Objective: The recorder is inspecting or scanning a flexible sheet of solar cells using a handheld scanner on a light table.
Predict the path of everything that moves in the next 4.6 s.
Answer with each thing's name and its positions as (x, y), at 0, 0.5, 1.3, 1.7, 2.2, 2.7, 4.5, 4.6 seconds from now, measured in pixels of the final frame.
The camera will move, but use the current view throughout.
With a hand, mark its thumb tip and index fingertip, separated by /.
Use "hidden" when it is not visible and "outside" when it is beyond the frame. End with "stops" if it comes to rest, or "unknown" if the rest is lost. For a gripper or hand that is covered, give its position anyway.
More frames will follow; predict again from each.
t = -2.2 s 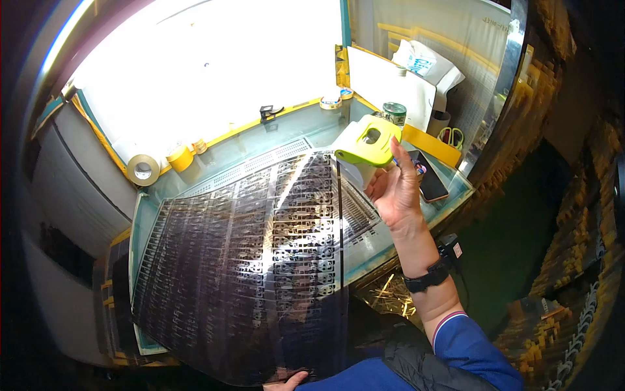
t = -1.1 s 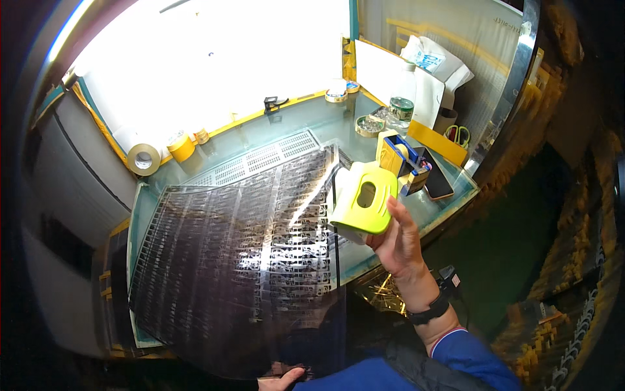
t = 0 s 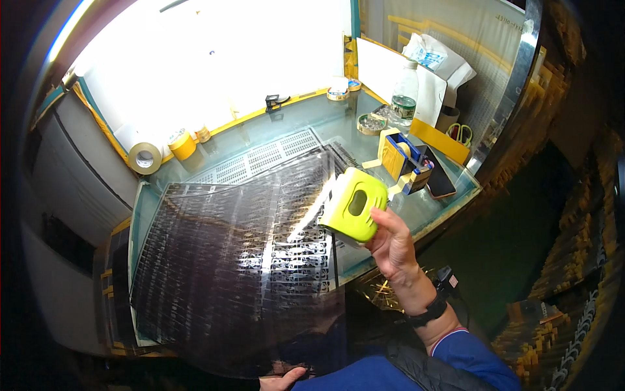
lime green hole punch: (353, 206) (383, 270) (344, 352) (347, 341) (390, 307) (350, 333) (372, 266) (370, 267)
large dark patterned film sheet: (241, 257) (239, 260) (228, 278) (227, 268) (159, 244) (217, 265) (226, 264) (226, 264)
left hand: (306, 371)/(304, 368) (297, 354)/(295, 337) (256, 196)/(249, 180) (235, 197)/(228, 187) (69, 211)/(72, 217) (146, 324)/(150, 333) (298, 317)/(299, 311) (297, 317)/(298, 310)
right hand: (378, 208)/(363, 199) (414, 252)/(378, 248) (388, 368)/(324, 319) (397, 360)/(328, 317) (425, 303)/(370, 275) (374, 324)/(331, 305) (397, 266)/(381, 251) (395, 266)/(378, 252)

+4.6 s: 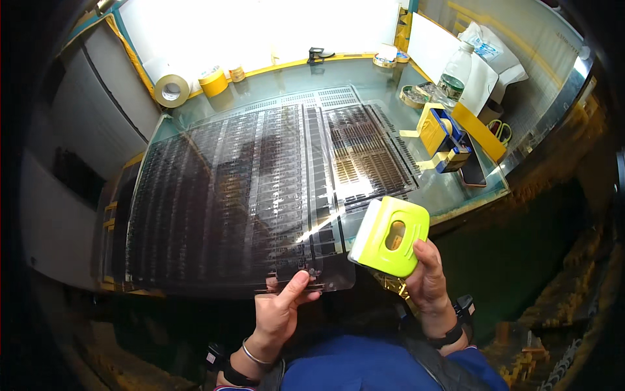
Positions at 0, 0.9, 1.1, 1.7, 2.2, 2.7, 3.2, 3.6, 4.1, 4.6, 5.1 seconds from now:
lime green hole punch: (391, 237) (377, 241) (376, 242) (378, 226) (377, 207) (378, 204) (378, 207) (375, 209) (384, 179) (405, 106) (402, 106)
large dark patterned film sheet: (237, 202) (235, 199) (234, 199) (242, 206) (240, 211) (240, 209) (239, 212) (239, 213) (241, 222) (246, 217) (246, 215)
left hand: (301, 275)/(303, 268) (298, 272)/(298, 262) (298, 272)/(299, 261) (299, 298)/(300, 290) (302, 312)/(301, 301) (300, 311)/(302, 304) (301, 313)/(303, 306) (301, 314)/(303, 306) (301, 330)/(302, 325) (294, 346)/(294, 338) (290, 347)/(294, 339)
right hand: (417, 241)/(401, 224) (404, 244)/(379, 234) (403, 246)/(378, 236) (406, 230)/(382, 215) (405, 205)/(380, 192) (407, 202)/(380, 191) (408, 205)/(381, 193) (405, 208)/(376, 195) (411, 180)/(388, 168) (440, 107)/(414, 103) (434, 107)/(407, 104)

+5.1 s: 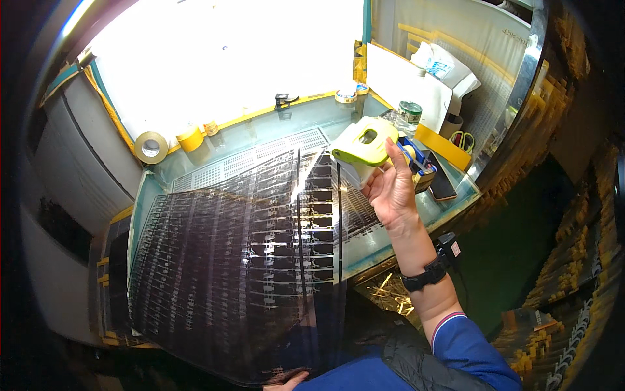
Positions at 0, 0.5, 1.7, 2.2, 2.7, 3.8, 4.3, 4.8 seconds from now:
lime green hole punch: (364, 146) (367, 166) (354, 220) (334, 327) (355, 323) (357, 270) (351, 276) (358, 234)
large dark patterned film sheet: (239, 264) (240, 265) (240, 266) (229, 259) (227, 253) (225, 255) (227, 254) (238, 260)
left hand: (303, 378)/(306, 369) (299, 375)/(296, 370) (305, 373)/(301, 370) (297, 334)/(292, 321) (286, 352)/(288, 324) (295, 313)/(294, 302) (300, 316)/(299, 306) (310, 342)/(309, 335)
right hand: (393, 142)/(369, 142) (394, 166)/(372, 161) (378, 223)/(362, 214) (360, 318)/(318, 301) (389, 312)/(331, 297) (381, 266)/(358, 263) (375, 273)/(358, 263) (383, 233)/(361, 223)

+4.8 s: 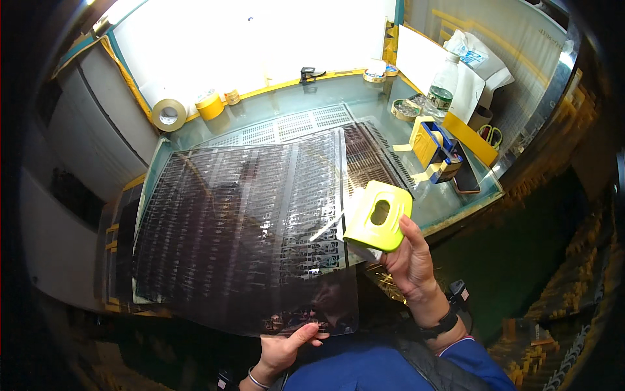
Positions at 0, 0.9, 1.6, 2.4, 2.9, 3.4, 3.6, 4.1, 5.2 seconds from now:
lime green hole punch: (377, 217) (377, 219) (405, 118) (400, 121) (382, 192) (379, 193) (376, 194) (403, 213) (392, 281)
large dark patterned film sheet: (247, 233) (250, 232) (256, 231) (255, 233) (249, 231) (247, 232) (247, 232) (236, 238) (215, 246)
left hand: (312, 326)/(312, 318) (312, 332)/(311, 323) (304, 356)/(305, 349) (299, 356)/(299, 351) (304, 353)/(305, 348) (305, 352)/(307, 348) (305, 354)/(305, 350) (297, 342)/(299, 332) (138, 279)/(129, 274)
right hand: (404, 219)/(381, 206) (403, 221)/(383, 205) (439, 119)/(411, 115) (425, 126)/(408, 123) (411, 195)/(390, 182) (407, 196)/(385, 183) (402, 199)/(383, 186) (434, 215)/(415, 205) (411, 269)/(384, 273)

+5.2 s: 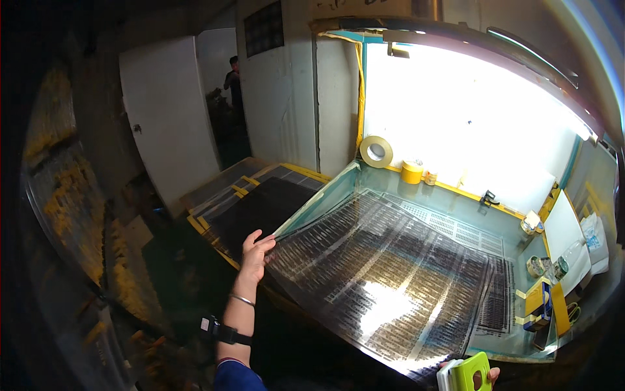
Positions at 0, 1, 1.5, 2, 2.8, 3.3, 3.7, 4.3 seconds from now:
lime green hole punch: (466, 375) (472, 377) (472, 377) (471, 378) (470, 370) (488, 361) (488, 361) (478, 369)
large dark patterned film sheet: (384, 281) (375, 289) (374, 290) (374, 290) (374, 288) (378, 283) (374, 286) (368, 276)
left hand: (273, 242)/(263, 230) (275, 271)/(271, 275) (276, 271)/(274, 272) (278, 270)/(274, 274) (278, 269)/(271, 273) (273, 276)/(267, 276) (267, 273)/(264, 276) (269, 267)/(273, 264)
right hand: (485, 371)/(463, 368) (496, 371)/(472, 370) (497, 374)/(473, 371) (498, 374)/(475, 371) (504, 371)/(480, 367) (499, 372)/(475, 369) (498, 369)/(473, 367) (502, 365)/(476, 362)

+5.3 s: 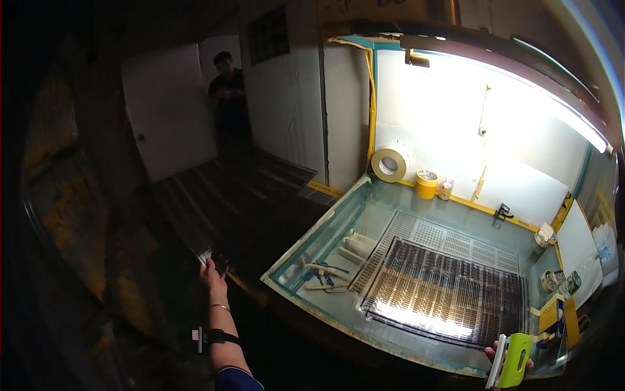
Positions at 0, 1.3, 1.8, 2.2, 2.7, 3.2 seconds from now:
lime green hole punch: (511, 361) (516, 330) (513, 329) (512, 329) (513, 329) hidden
large dark patterned film sheet: (234, 205) (272, 228) stops
left hand: (208, 257)/(208, 255) (271, 236)/(264, 229) (299, 250)/(282, 251) stops
right hand: (521, 350)/(518, 336) (534, 339)/(521, 316) (531, 336)/(515, 318) (527, 336)/(512, 321) (532, 335)/(519, 318) unknown

